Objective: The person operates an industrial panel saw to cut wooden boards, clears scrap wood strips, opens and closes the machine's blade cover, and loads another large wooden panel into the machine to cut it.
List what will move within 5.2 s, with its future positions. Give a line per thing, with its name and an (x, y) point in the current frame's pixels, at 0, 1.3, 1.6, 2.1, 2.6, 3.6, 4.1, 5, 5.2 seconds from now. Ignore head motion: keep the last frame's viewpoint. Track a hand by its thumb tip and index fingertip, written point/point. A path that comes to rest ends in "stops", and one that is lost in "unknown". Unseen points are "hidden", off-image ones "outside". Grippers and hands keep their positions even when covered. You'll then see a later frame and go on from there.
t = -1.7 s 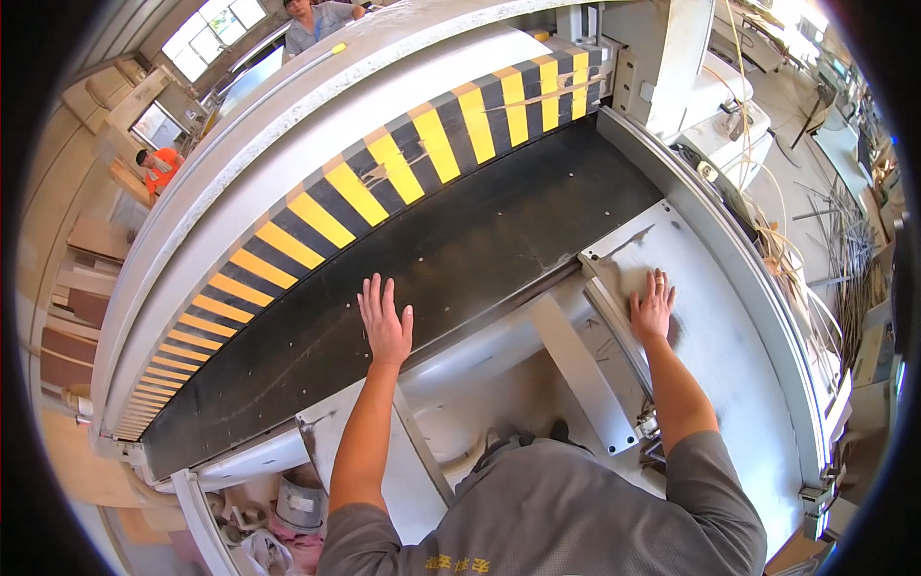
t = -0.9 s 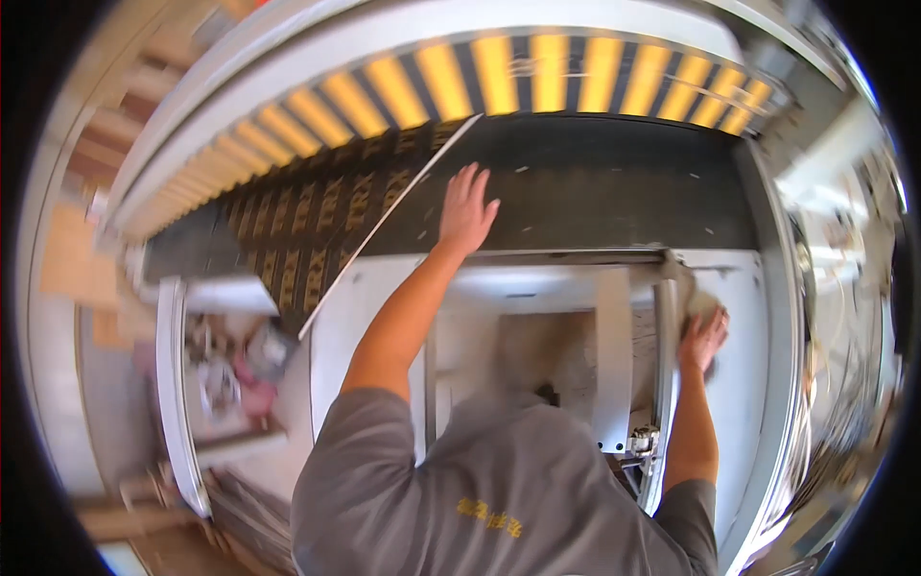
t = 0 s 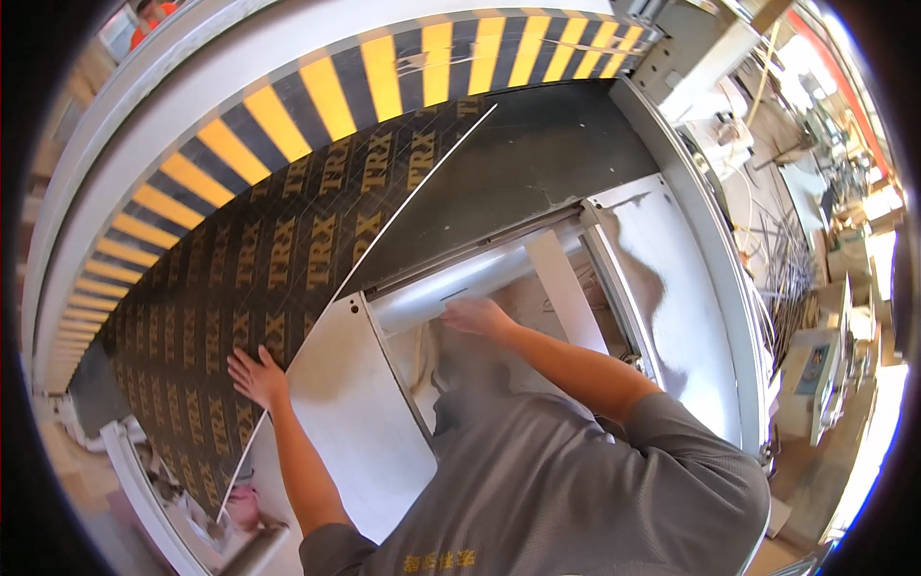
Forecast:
black TRX-printed wooden panel: (252, 281) (340, 265) (391, 242) (436, 215) (463, 187) (441, 132) (434, 129) (415, 127) (421, 127)
left hand: (260, 350)/(233, 351) (263, 392)/(235, 386) (306, 393)/(273, 378) (394, 370)/(362, 329) (402, 332)/(383, 286) (386, 176)/(372, 150) (385, 155)/(368, 139) (374, 144)/(351, 139) (380, 144)/(357, 139)
right hand: (454, 306)/(446, 308) (428, 300)/(426, 304) (488, 306)/(483, 313) (620, 261)/(638, 250) (624, 260)/(645, 251) (629, 263)/(652, 254) stops

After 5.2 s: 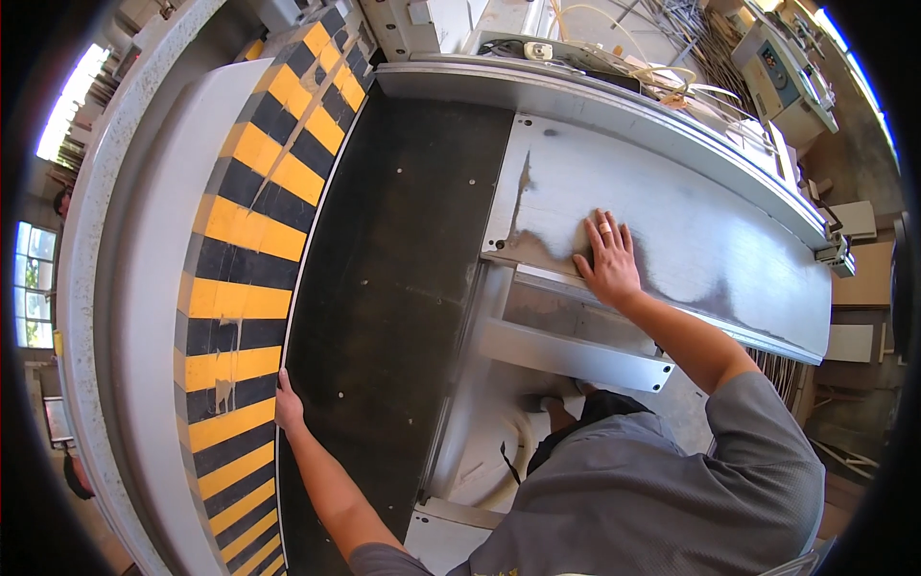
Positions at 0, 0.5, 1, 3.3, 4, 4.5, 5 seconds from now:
black TRX-printed wooden panel: (289, 317) (282, 342) (282, 342) hidden hidden hidden hidden
left hand: (285, 368)/(268, 375) (335, 372)/(312, 363) (392, 488)/(367, 485) (383, 509)/(358, 507) unknown

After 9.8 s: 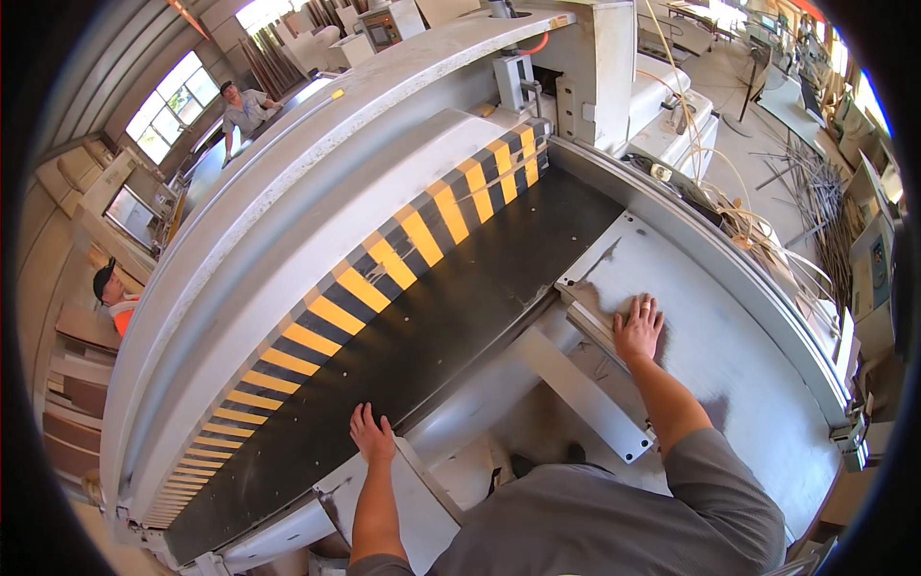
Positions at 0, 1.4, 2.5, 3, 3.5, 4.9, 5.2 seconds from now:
long thin offcut strip: hidden (340, 354) (340, 354) (427, 319) (541, 489) hidden hidden
left hand: (384, 417)/(369, 404) (400, 420)/(379, 403) (425, 348)/(408, 332) (409, 342)/(395, 333) (481, 544)/(478, 542) (814, 513)/(823, 498) (843, 473)/(839, 467)

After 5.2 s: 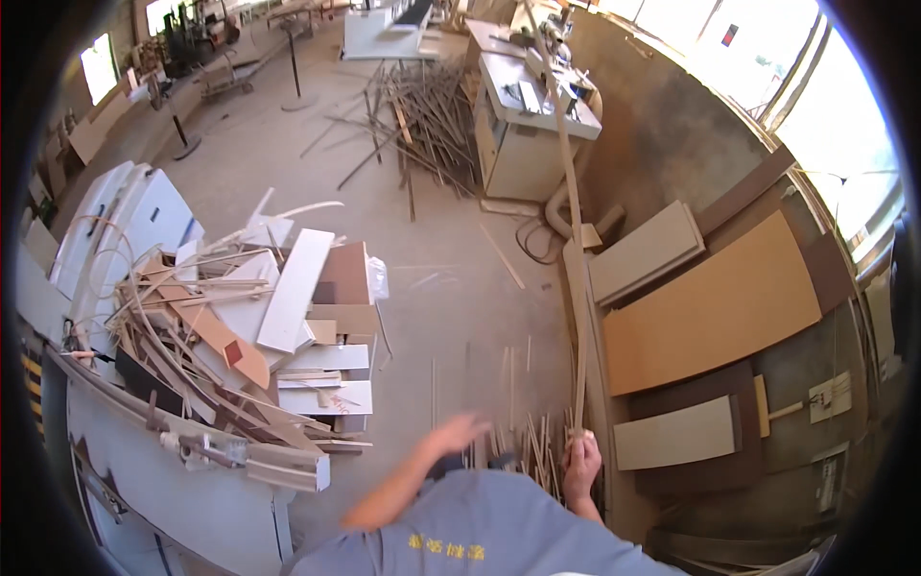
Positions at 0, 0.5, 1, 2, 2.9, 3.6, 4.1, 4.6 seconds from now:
long thin offcut strip: (576, 230) (526, 96) (467, 43) hidden hidden hidden hidden hidden
white hinged blade cover with black handle: (89, 223) (89, 223) (89, 223) (89, 223) (98, 199) (80, 180) (76, 175) (75, 173)
left hand: (493, 426)/(488, 414) (423, 305)/(414, 305) (400, 272)/(399, 283) (313, 209)/(315, 214) (226, 237)/(227, 240) (139, 236)/(136, 242) (87, 235)/(86, 238) (84, 202)/(82, 203)
right hand: (579, 441)/(570, 443) (537, 208)/(527, 211) (489, 84)/(487, 91) (274, 129)/(275, 130) (112, 213)/(111, 216) (79, 189)/(76, 191) (74, 182)/(72, 182) (66, 174)/(69, 175)

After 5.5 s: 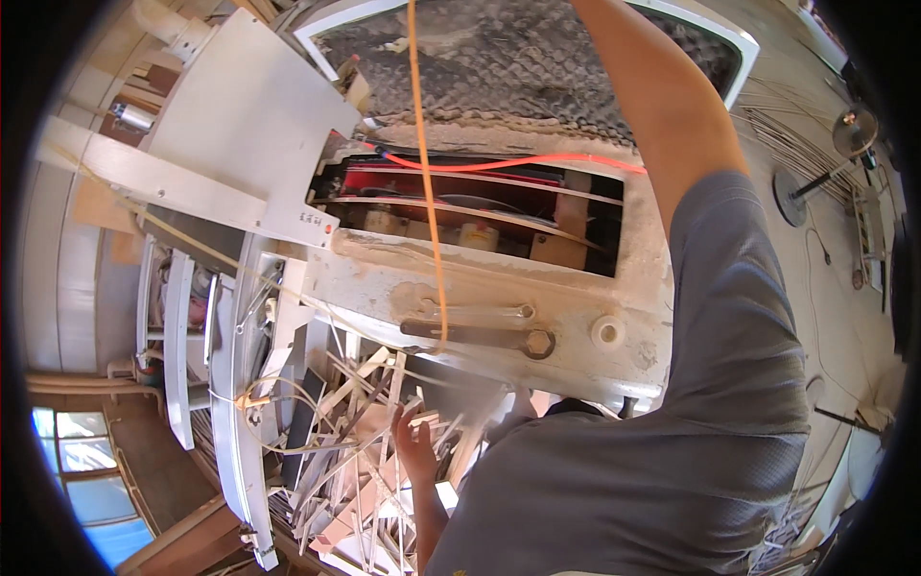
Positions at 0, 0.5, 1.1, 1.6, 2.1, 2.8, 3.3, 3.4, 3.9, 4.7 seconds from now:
white hinged blade cover with black handle: (525, 58) (525, 61) (526, 79) stops
thin curved scrap wood strip: (468, 210) (468, 210) (461, 207) (460, 213) (445, 185) (645, 174) (752, 90) (764, 190) (740, 347) hidden
left hand: (425, 422)/(415, 408) (435, 423)/(425, 408) (447, 421)/(439, 405) (454, 433)/(440, 419) (466, 426)/(456, 411) (468, 422)/(461, 408) (454, 384)/(453, 371) (437, 374)/(437, 361) (349, 272)/(349, 259) (381, 227)/(382, 221)
right hand: outside outside (586, 243)/(583, 240) (591, 242)/(590, 241) (568, 220)/(575, 212) (638, 6)/(613, 23) outside (610, 27)/(639, 53) (750, 442)/(754, 435) (638, 508)/(642, 505)

